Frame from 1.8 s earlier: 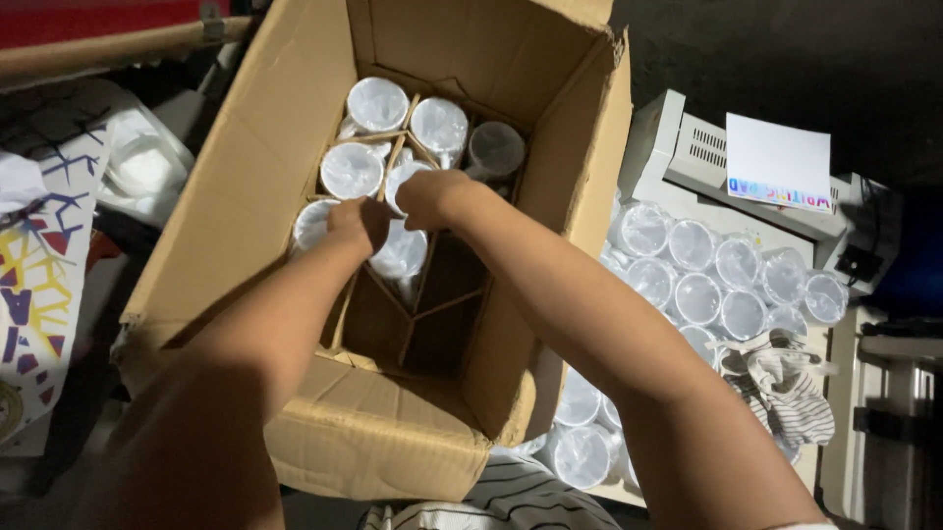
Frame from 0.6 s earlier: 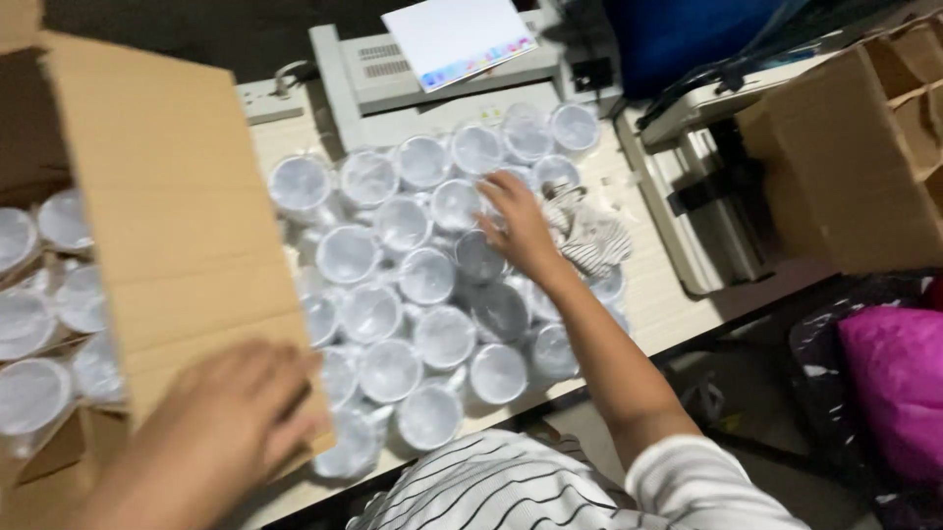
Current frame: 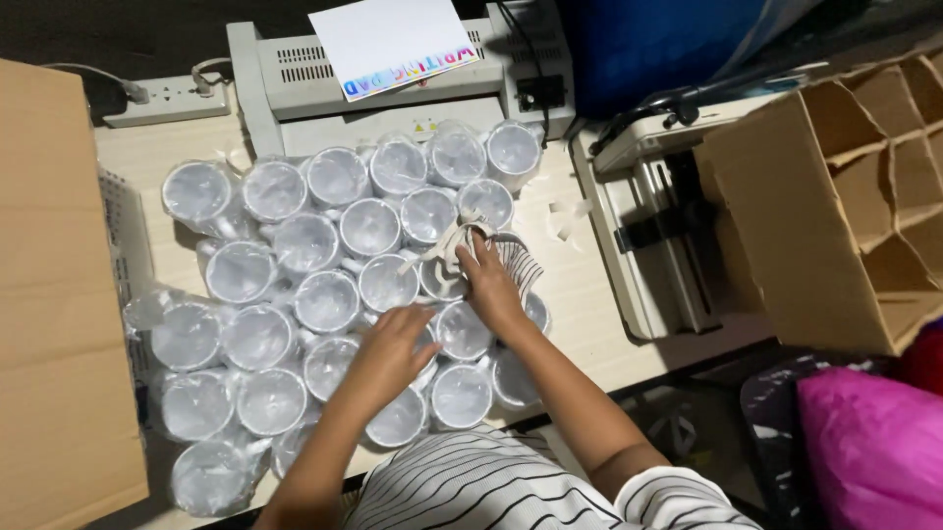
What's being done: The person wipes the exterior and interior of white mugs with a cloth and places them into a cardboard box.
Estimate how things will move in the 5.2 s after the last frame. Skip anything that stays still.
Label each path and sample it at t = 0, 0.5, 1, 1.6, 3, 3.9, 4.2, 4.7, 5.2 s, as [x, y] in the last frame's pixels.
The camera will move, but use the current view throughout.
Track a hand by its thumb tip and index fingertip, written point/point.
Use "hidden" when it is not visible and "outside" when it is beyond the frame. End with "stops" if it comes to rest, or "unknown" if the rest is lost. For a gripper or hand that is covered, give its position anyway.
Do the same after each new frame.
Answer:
white ceramic mug: [513, 150] [513, 150] [516, 152] [519, 167] [398, 246] [434, 274] [438, 269] [454, 250] [448, 271]
striped cloth: [486, 258] [471, 271] [475, 305] stops
clear plastic bag: [513, 153] [513, 153] [515, 152] [513, 161] [395, 257] [427, 271] [431, 266] [445, 256] [372, 242]
left hand: [440, 351]/[431, 315] [455, 316]/[448, 278] [461, 315]/[453, 294] [444, 235]/[436, 212] [318, 249]/[377, 228] [356, 250]/[406, 241] [359, 247]/[402, 251] [383, 257]/[387, 251] [295, 221]/[300, 220]
right hand: [467, 284]/[459, 246] [459, 302]/[442, 271] [518, 187]/[512, 177] [526, 214]/[516, 204] [474, 278]/[470, 266] [460, 268]/[462, 211] [468, 268]/[464, 200] [495, 243]/[503, 196] [484, 258]/[489, 220]

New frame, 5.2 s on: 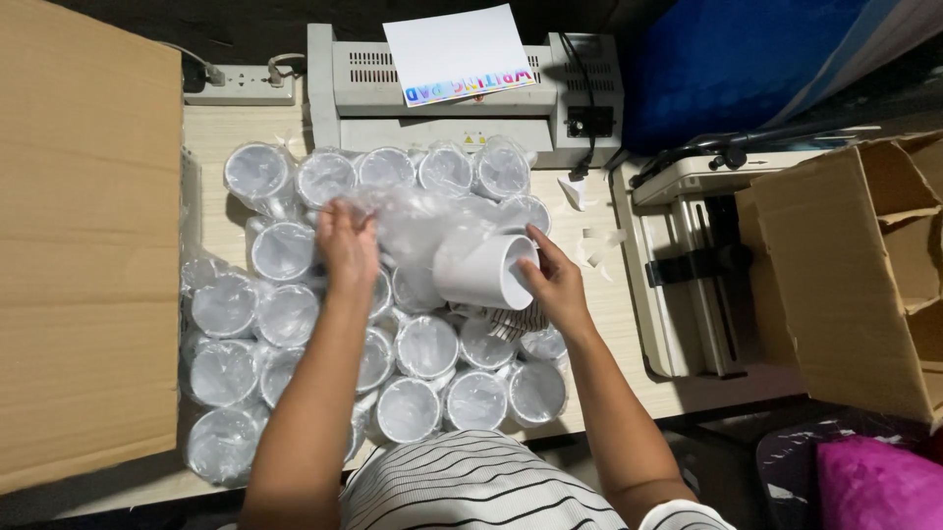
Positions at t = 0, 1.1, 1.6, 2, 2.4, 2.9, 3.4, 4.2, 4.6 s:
white ceramic mug: [485, 271] [451, 259] [423, 264] [431, 261] [464, 278] [475, 280] [486, 284] [487, 279] [476, 271]
striped cloth: [508, 318] [508, 318] [520, 287] [548, 243] [522, 285] [482, 350] [471, 355] [478, 358] [480, 345]
clear plastic bag: [417, 231] [373, 244] stops
left hand: [346, 202]/[350, 203] [399, 276]/[447, 245] [361, 258]/[412, 245] [372, 254]/[422, 243] [421, 262]/[442, 247] [441, 286]/[461, 233] [450, 279]/[447, 220] [428, 261]/[447, 228] [472, 277]/[416, 216]
right hand: [522, 263]/[531, 228] [494, 250]/[500, 216] [471, 312]/[469, 278] [562, 249]/[564, 230] [452, 366]/[452, 299] [554, 297]/[482, 274] [546, 332]/[477, 284] [566, 339]/[490, 289] [447, 375]/[446, 279]

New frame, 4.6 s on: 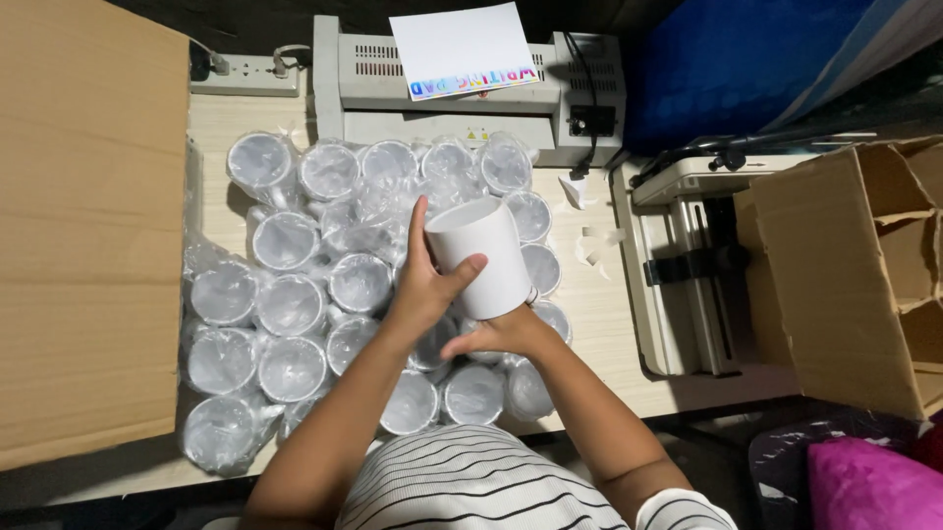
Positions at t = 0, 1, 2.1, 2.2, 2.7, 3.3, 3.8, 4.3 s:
white ceramic mug: [480, 258] [460, 229] [449, 232] [456, 238] [477, 246] [504, 243] [488, 242] [481, 242]
striped cloth: [482, 333] [487, 302] [509, 261] [506, 271] [479, 318] hidden hidden [505, 321]
left hand: [478, 261]/[422, 202] [429, 219]/[450, 214] [420, 222]/[426, 213] [440, 227]/[425, 206] [456, 243]/[440, 204] [455, 237]/[450, 198] [476, 252]/[447, 217] [450, 250]/[458, 213]
right hand: [450, 361]/[450, 266] [485, 283]/[473, 248] [427, 335]/[436, 272] [429, 333]/[440, 261] [575, 266]/[481, 227] [543, 316]/[469, 235] [454, 333]/[454, 261] [505, 304]/[487, 267]

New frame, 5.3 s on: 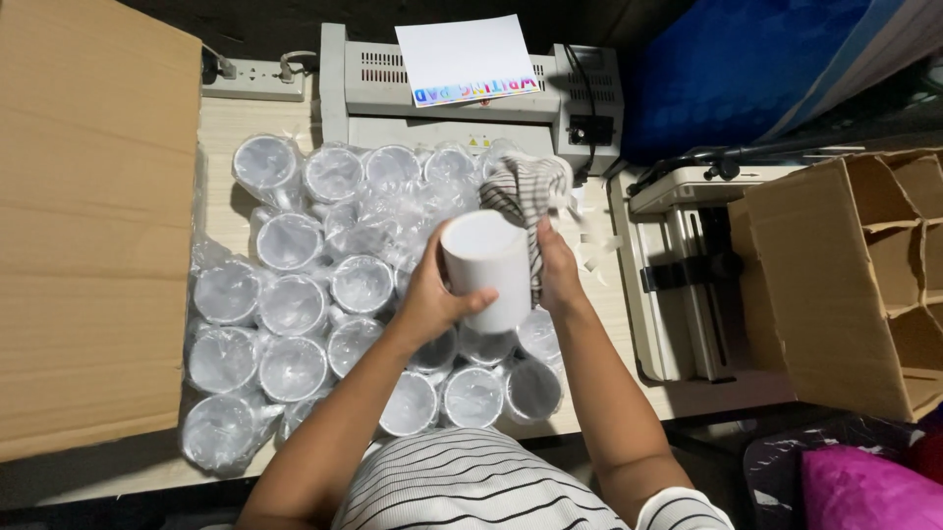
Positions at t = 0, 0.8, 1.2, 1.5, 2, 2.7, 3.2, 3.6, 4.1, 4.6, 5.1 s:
white ceramic mug: [488, 271] [466, 257] [485, 269] [481, 268] [462, 265] [466, 271] [469, 298] [460, 304] [460, 297] [455, 262] [443, 265]
striped cloth: [526, 199] [528, 238] [523, 190] [514, 191] [506, 237] [517, 237] [507, 223] [478, 228] [465, 226] [493, 224] [482, 293]
left hand: [493, 293]/[454, 217] [472, 270]/[451, 230] [477, 276]/[477, 243] [460, 277]/[482, 255] [417, 266]/[454, 247] [429, 286]/[442, 236] [421, 237]/[431, 237] [426, 240]/[434, 240] [419, 240]/[429, 234] [413, 242]/[429, 247] [388, 238]/[408, 232]
right hand: [537, 223]/[516, 215] [549, 200]/[519, 203] [555, 221]/[529, 217] [550, 219]/[518, 227] [520, 242]/[491, 240] [529, 240]/[499, 231] [551, 244]/[520, 224] [506, 257]/[496, 269] [533, 227]/[507, 234] [536, 229]/[501, 221] [490, 246]/[456, 244]

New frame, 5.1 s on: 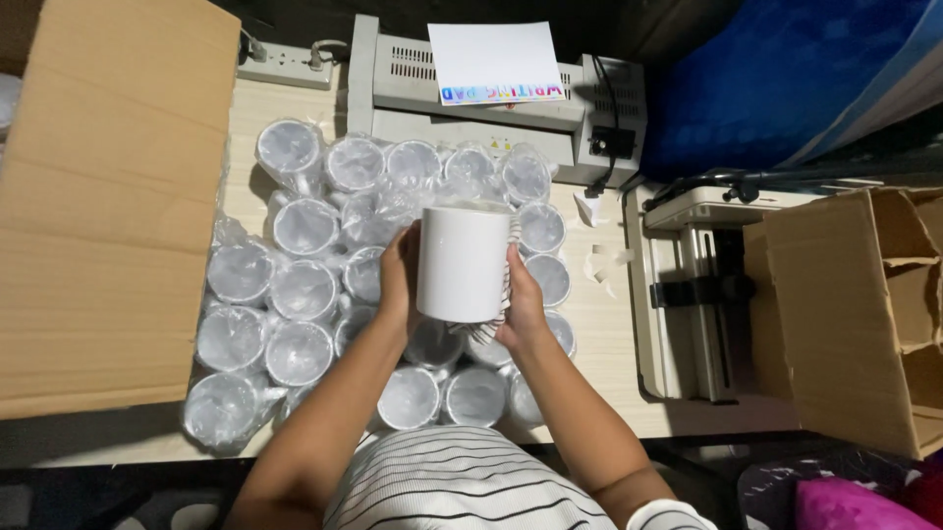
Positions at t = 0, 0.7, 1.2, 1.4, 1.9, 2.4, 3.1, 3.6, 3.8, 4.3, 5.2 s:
white ceramic mug: [463, 264] [470, 252] [457, 248] [446, 242] [472, 245] [498, 244] [518, 241] [511, 244] [497, 238] [471, 203] [497, 285]
striped cloth: [500, 294] [521, 239] [523, 242] [525, 255] [506, 287] [487, 319] [519, 314] [513, 319] [509, 319] [540, 232] [531, 237]
left hand: [409, 232]/[430, 228] [474, 263]/[447, 215] [411, 224]/[455, 227] [399, 221]/[448, 224] [463, 248]/[437, 217] [460, 258]/[474, 220] [470, 252]/[478, 227] [448, 234]/[464, 237] [437, 237]/[449, 245] [440, 234]/[442, 231] [456, 266]/[481, 267]
right hand: [512, 249]/[477, 244] [524, 245]/[493, 243] [534, 239]/[517, 235] [585, 233]/[545, 218] [444, 319]/[448, 261] [577, 286]/[504, 238] [582, 262]/[520, 234] [562, 247]/[511, 225] [559, 238]/[510, 228] [526, 261]/[508, 280] [587, 222]/[555, 217]

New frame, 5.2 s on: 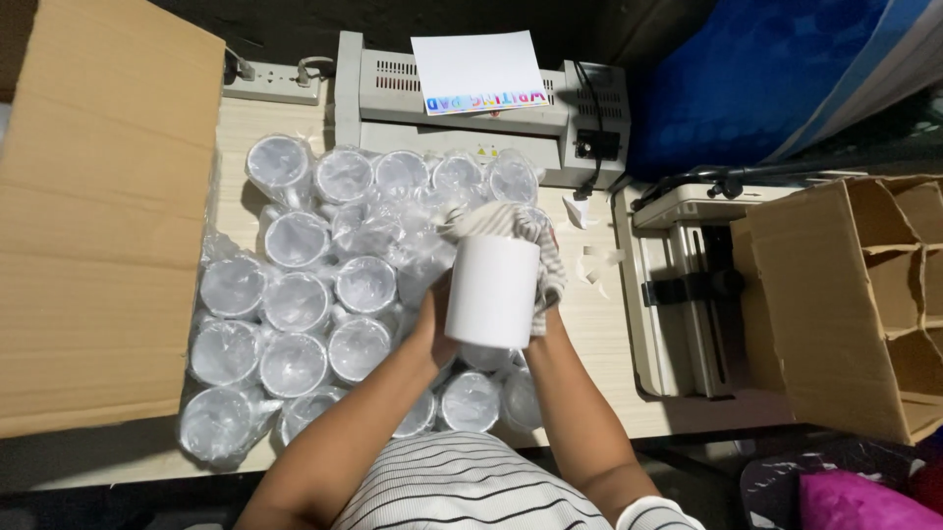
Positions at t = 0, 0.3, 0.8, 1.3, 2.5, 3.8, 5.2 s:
white ceramic mug: [492, 291] [500, 292] [482, 248] [514, 243] [539, 317] [511, 268] [500, 249]
striped cloth: [523, 243] [555, 256] [532, 309] [560, 298] hidden hidden hidden
clear plastic bag: [398, 230] [398, 230] [398, 230] [398, 230] [513, 244] [491, 248] [503, 261]
left hand: [451, 274]/[476, 274] [459, 265]/[483, 273] [426, 264]/[435, 275] [449, 257]/[467, 261] [462, 254]/[474, 225] [558, 326]/[568, 318] [497, 331]/[496, 328]
right hand: [578, 226]/[547, 222] [599, 223]/[559, 221] [534, 265]/[552, 256] [547, 279]/[506, 283] [543, 296]/[553, 276] [521, 289]/[517, 274] [529, 263]/[513, 253]

